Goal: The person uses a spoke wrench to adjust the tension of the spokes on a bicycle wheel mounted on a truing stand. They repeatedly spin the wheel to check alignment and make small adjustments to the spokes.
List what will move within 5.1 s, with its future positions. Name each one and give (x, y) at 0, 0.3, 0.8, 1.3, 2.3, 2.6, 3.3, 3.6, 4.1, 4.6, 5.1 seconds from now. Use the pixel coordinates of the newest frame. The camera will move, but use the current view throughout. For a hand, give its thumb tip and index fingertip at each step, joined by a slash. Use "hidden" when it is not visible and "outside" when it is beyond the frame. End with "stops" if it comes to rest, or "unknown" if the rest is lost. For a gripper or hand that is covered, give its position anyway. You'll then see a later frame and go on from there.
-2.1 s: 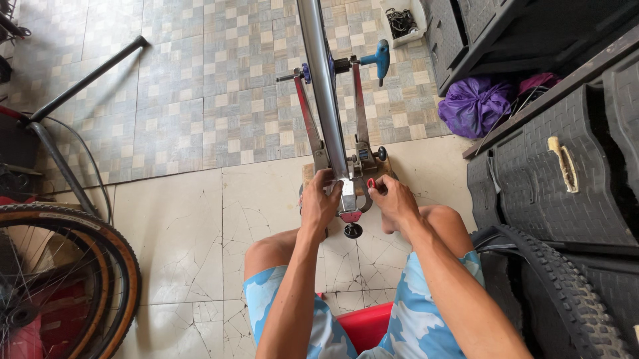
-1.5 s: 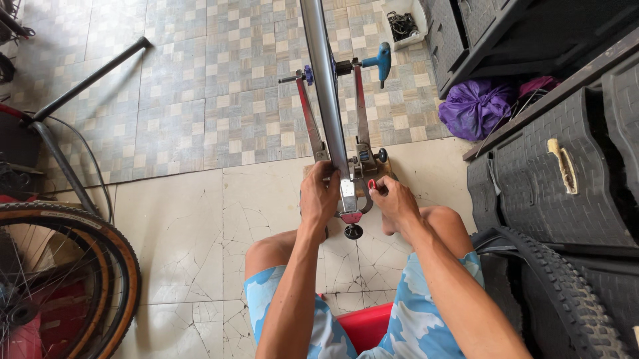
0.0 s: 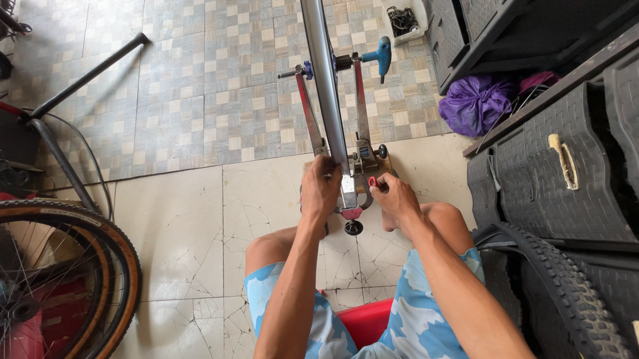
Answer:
small red spoke wrench: (372, 182) (372, 182) (373, 182) (373, 182) (373, 182) (371, 183) (363, 162) (353, 160) (348, 162) stops
left hand: (338, 167)/(333, 163) (339, 175)/(334, 170) (326, 135)/(319, 119) (333, 148)/(323, 133) (338, 169)/(333, 162) (333, 187)/(334, 178) (324, 178)/(331, 173) (330, 163)/(330, 169) (335, 165)/(334, 164) (340, 162)/(343, 166) (351, 167)/(344, 166)
right hand: (373, 188)/(378, 186) (371, 188)/(378, 186) (372, 188)/(378, 187) (372, 188)/(378, 187) (372, 189)/(378, 187) (370, 189)/(376, 187) (364, 166)/(367, 167) (355, 163)/(357, 165) (348, 166)/(352, 169) (343, 168)/(346, 166) (347, 170)/(344, 167)

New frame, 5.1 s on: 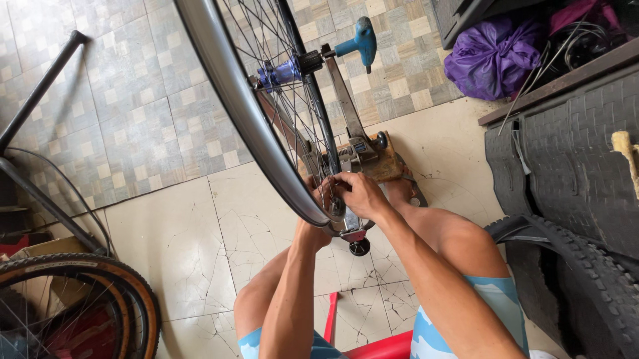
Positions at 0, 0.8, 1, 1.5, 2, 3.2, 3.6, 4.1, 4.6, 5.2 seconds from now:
small red spoke wrench: (330, 182) (338, 178) (339, 180) (341, 181) (334, 180) (338, 184) (341, 185) (341, 173) (334, 181) (328, 186)
left hand: (337, 193)/(328, 189) (331, 172)/(329, 172) (332, 176)/(333, 180) (337, 174)/(334, 181) (335, 174)/(330, 179) (335, 181)/(328, 184) (336, 177)/(335, 180) (324, 182)/(320, 186) (323, 180)/(321, 180) (332, 186)/(326, 186)
right hand: (334, 188)/(330, 183) (338, 184)/(342, 185) (339, 186)/(339, 185) (344, 187)/(337, 182) (337, 188)/(338, 187) (336, 192)/(336, 186) (341, 191)/(334, 186) (341, 179)/(346, 177) (335, 189)/(340, 187) (335, 193)/(333, 189)

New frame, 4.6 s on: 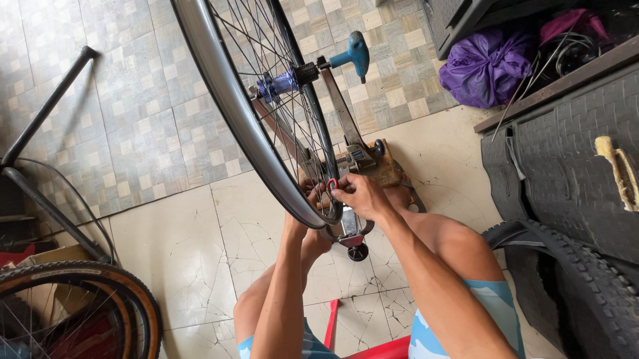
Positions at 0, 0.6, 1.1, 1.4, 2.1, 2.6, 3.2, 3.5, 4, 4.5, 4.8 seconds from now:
silver-rimmed bicycle wheel with blue hub: (279, 85) (280, 85) (289, 78) (299, 77) (289, 80) (300, 69) (292, 76) (298, 71) (302, 66) (299, 69) (298, 72)
small red spoke wrench: (332, 185) (326, 190) (330, 185) (331, 182) (335, 186) (336, 183) (336, 183) (341, 179) (344, 176) (340, 180) (333, 184)
left hand: (321, 184)/(320, 184) (330, 190)/(325, 191) (316, 182)/(327, 182) (324, 184)/(322, 183) (320, 188)/(318, 179) (326, 183)/(329, 186) (334, 183)/(325, 192) (329, 174)/(330, 189) (333, 178)/(332, 174) (331, 179)/(335, 183) (333, 183)/(332, 189)
right hand: (333, 193)/(338, 191) (333, 197)/(331, 193) (335, 190)/(330, 188) (336, 190)/(334, 188) (340, 193)/(345, 189) (338, 191)/(344, 187) (347, 186)/(346, 183) (340, 188)/(337, 183) (347, 181)/(351, 179) (336, 187)/(344, 185) (336, 193)/(341, 185)

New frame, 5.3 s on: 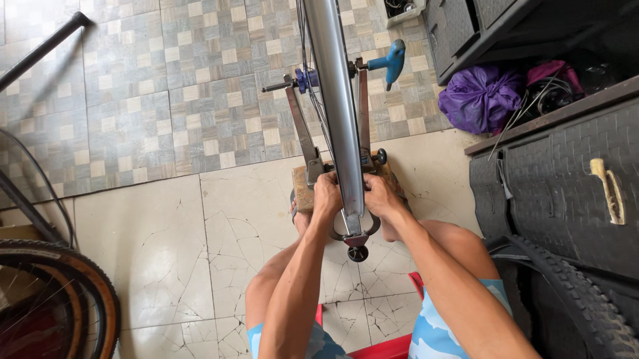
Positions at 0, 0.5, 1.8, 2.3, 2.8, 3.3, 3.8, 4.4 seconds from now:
silver-rimmed bicycle wheel with blue hub: (332, 75) (328, 78) (334, 98) (334, 123) (334, 115) (340, 115) (337, 105) (335, 79)
small red spoke wrench: (358, 180) (362, 177) (373, 199) (368, 213) (369, 213) (373, 207) (374, 198) (372, 189)
left hand: (348, 181)/(348, 179) (335, 184)/(340, 180) (335, 211)/(348, 198) (343, 218)/(351, 211) (346, 223)/(349, 208) (346, 218)/(355, 210) (336, 209)/(351, 206) (332, 185)/(344, 189)
right hand: (350, 190)/(349, 184) (362, 186)/(365, 181) (372, 208)/(372, 203) (368, 224)/(371, 217) (370, 225)/(373, 219) (372, 217)/(376, 212) (377, 208)/(378, 204) (375, 197)/(376, 193)

